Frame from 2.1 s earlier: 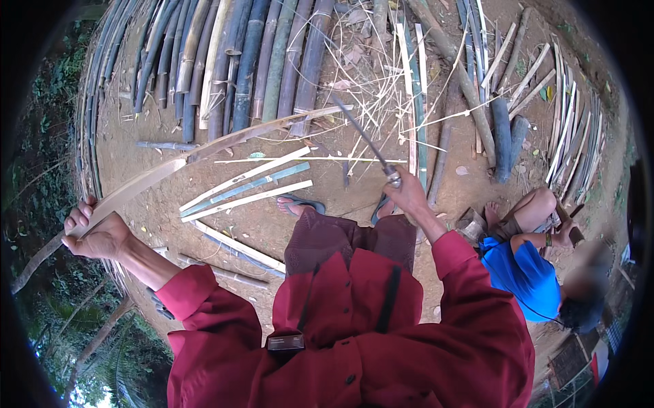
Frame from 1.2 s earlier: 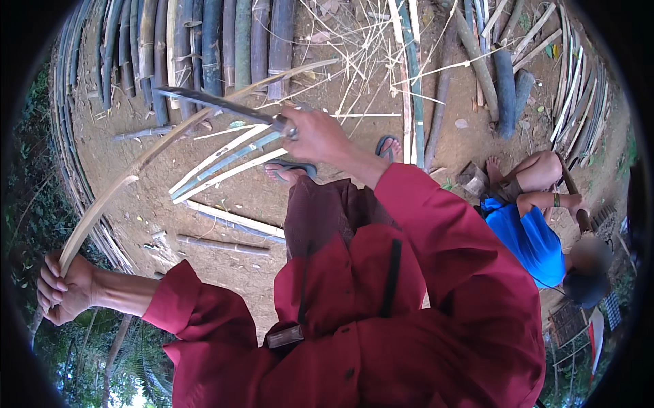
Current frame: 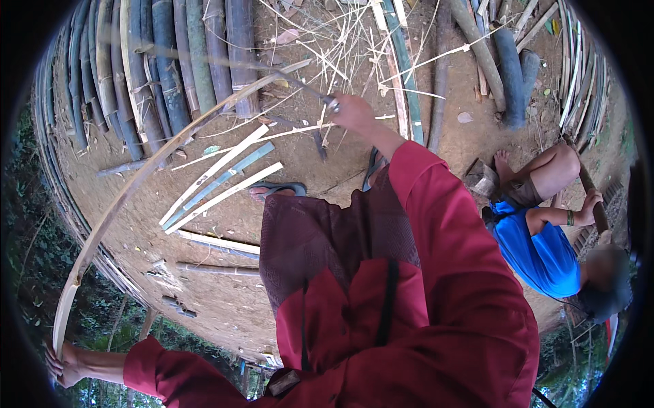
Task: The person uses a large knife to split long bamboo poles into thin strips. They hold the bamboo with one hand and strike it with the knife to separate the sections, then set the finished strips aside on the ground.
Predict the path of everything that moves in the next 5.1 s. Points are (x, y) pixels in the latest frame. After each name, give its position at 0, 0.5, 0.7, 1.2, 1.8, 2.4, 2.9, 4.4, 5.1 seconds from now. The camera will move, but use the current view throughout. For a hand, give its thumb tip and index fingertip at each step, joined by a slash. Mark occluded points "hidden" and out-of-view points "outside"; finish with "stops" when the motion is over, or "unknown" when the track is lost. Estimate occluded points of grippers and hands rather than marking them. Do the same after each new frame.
large knife with wooden handle: (312, 91) (343, 78) (334, 102) (234, 152) (287, 107) (335, 88) (309, 101) (203, 190) (165, 239)
long bamboo strip with green skin: (115, 214) (118, 214) (119, 214) (131, 231) (143, 221) (150, 219) (128, 247) (96, 295) (95, 329)
right hand: (336, 117)/(338, 103) (358, 101)/(363, 103) (334, 120)/(338, 111) (271, 207)/(265, 181) (309, 144)/(310, 124) (341, 109)/(346, 97) (319, 118)/(322, 123) (223, 219)/(232, 216) (190, 275)/(201, 266)

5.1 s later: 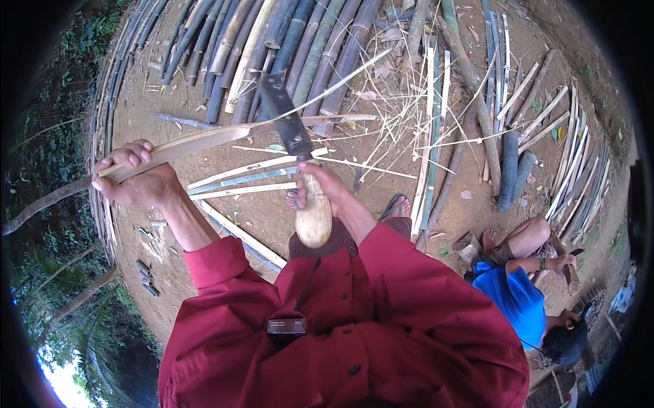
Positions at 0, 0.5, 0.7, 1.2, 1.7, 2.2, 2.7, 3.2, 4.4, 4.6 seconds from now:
large knife with wooden handle: (296, 141) (274, 166) (291, 148) (277, 152) (369, 150) (443, 79) (426, 24) (398, 102) (320, 164) (335, 161)
long bamboo strip with green skin: (245, 130) (224, 154) (228, 145) (220, 166) (226, 158) (377, 93) outside (288, 110) (288, 161) (279, 156)
left hand: (92, 186)/(108, 161) (103, 202)/(118, 179) (100, 198)/(117, 176) (105, 204)/(120, 177) (111, 255)/(112, 242) (229, 195)/(237, 194) unknown
right hand: (298, 166)/(298, 172) (282, 189)/(284, 195) (288, 184)/(287, 190) (281, 176)/(282, 181) (353, 151)/(337, 150) (436, 83)/(412, 75) (376, 82)/(387, 54) (395, 146)/(407, 129) (356, 204)/(352, 183) (356, 198)/(355, 177)

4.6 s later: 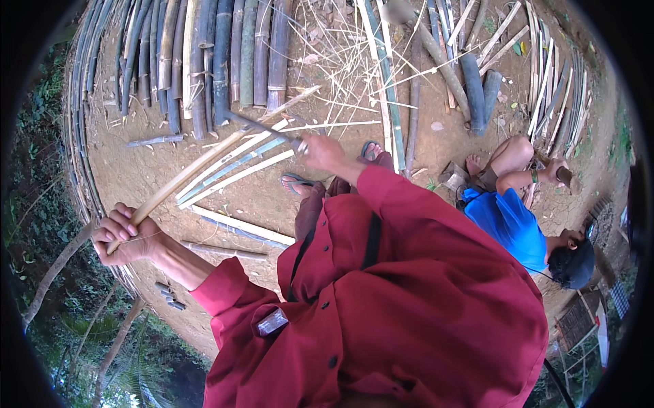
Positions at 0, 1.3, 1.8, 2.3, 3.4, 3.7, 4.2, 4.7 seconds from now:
large knife with wooden handle: (278, 135) (315, 111) (298, 127) (337, 103) (280, 127) (307, 113) (316, 113) (330, 109)
long bamboo strip with green skin: (213, 153) (213, 168) (206, 179) (197, 193) (217, 170) (215, 177) (207, 179) (204, 184)
left hand: (95, 248)/(113, 247) (83, 272)/(96, 283) (83, 283)/(97, 295) (79, 288)/(91, 285) (98, 295)/(108, 276) (93, 296)/(104, 281) (92, 281)/(105, 273) (94, 291)/(105, 277)
right hand: (308, 162)/(302, 143) (331, 125)/(331, 116) (327, 131)/(324, 123) (345, 122)/(346, 115) (301, 148)/(300, 137) (320, 136)/(320, 126) (331, 129)/(331, 119) (346, 123)/(348, 115)

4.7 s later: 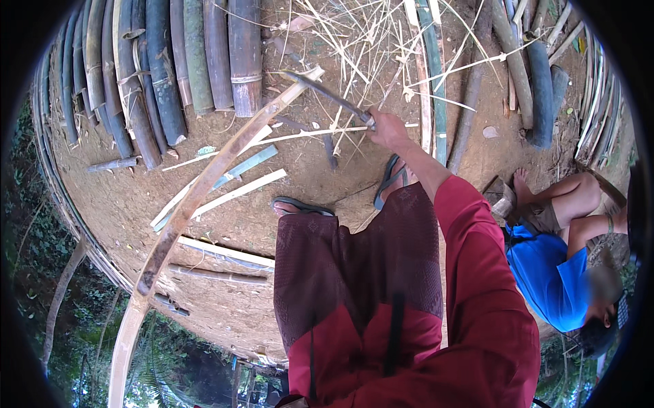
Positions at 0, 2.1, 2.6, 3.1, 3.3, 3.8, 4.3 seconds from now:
large knife with wooden handle: (343, 103) (294, 133) (363, 89) (362, 80) (388, 103) (456, 197) (452, 179)
long bamboo strip with green skin: (161, 250) (158, 243) (142, 243) (121, 243) (110, 243) (113, 233) (64, 250)
right hand: (371, 129)/(374, 114) (339, 178)/(335, 153) (379, 113)/(380, 98) (384, 107)/(390, 97) (406, 139)/(410, 127) (464, 233)/(468, 222) (458, 235)/(460, 213)

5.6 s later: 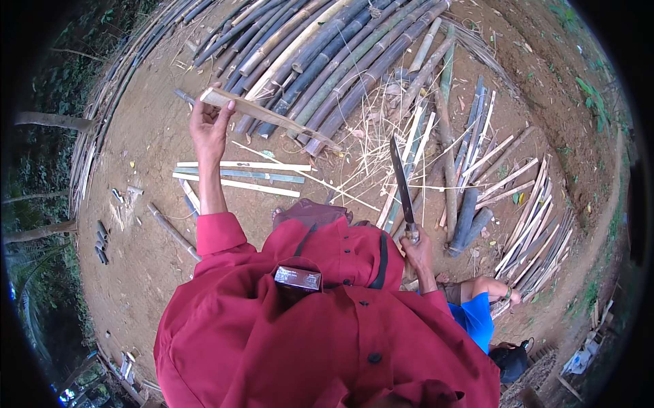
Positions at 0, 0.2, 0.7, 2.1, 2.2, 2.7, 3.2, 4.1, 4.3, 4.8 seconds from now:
large knife with wooden handle: (405, 199) (369, 171) (243, 148) (290, 171) (314, 167) (319, 175) (209, 165) (221, 166) (213, 174) (227, 171)
long bamboo strip with green skin: (281, 120) (269, 134) (270, 144) (261, 151) (269, 151) (253, 153) (271, 144) (271, 145) (264, 148) (254, 148)
left hand: (225, 103)/(220, 90) (209, 131)/(203, 118) (217, 152)/(205, 141) (168, 161)/(166, 159) (168, 158)/(165, 157) (172, 168)/(167, 160) (193, 162)/(189, 156) (183, 158)/(179, 153) (176, 164)/(172, 159) (162, 151)/(159, 145)
right hand: (403, 239)/(406, 232) (373, 216)/(377, 204) (269, 198)/(279, 175) (308, 200)/(314, 189) (315, 195)/(322, 189) (321, 198)/(329, 195) (226, 220)/(239, 199) (227, 209)/(236, 195) (229, 215)/(239, 200) (256, 197)/(262, 182)

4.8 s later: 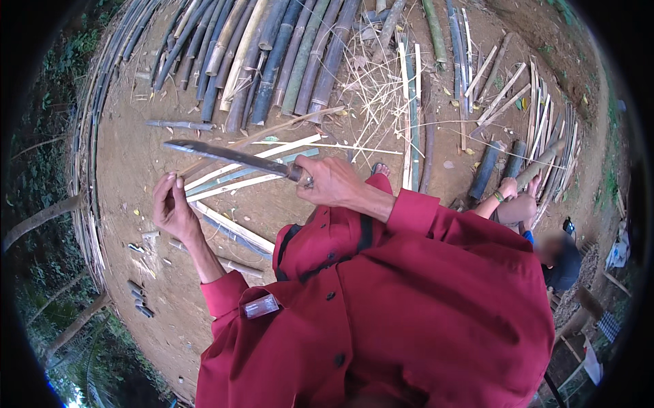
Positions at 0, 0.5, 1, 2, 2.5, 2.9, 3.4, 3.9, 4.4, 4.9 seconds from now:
large knife with wooden handle: (261, 164) (340, 114) (365, 111) (402, 146) (431, 203) (421, 243) (437, 210) (439, 219) (426, 224) (432, 228)
long bamboo strip with green skin: (268, 132) (268, 122) (281, 101) (215, 187) (217, 179) (216, 170) (260, 161) stops
green split bamboo slat: (414, 112) (414, 112) (414, 112) (414, 112) (414, 112) (414, 112) (414, 112) (414, 112) (414, 112) (414, 150)
left hand: (176, 175)/(170, 170) (166, 167)/(156, 160) (177, 120)/(158, 101) (73, 236)/(89, 224) (156, 181)/(165, 179) (168, 172)/(174, 177) (268, 182)/(261, 174) (385, 172)/(386, 167) (408, 191)/(414, 188) (416, 195)/(418, 196)
right hand: (307, 179)/(304, 161) (360, 142)/(360, 132) (378, 133)/(379, 129) (412, 160)/(417, 164) (432, 223)/(433, 225) (415, 263)/(418, 265) (426, 228)/(427, 229) (430, 233)/(428, 232) (404, 232)/(410, 228) (410, 236)/(415, 233)

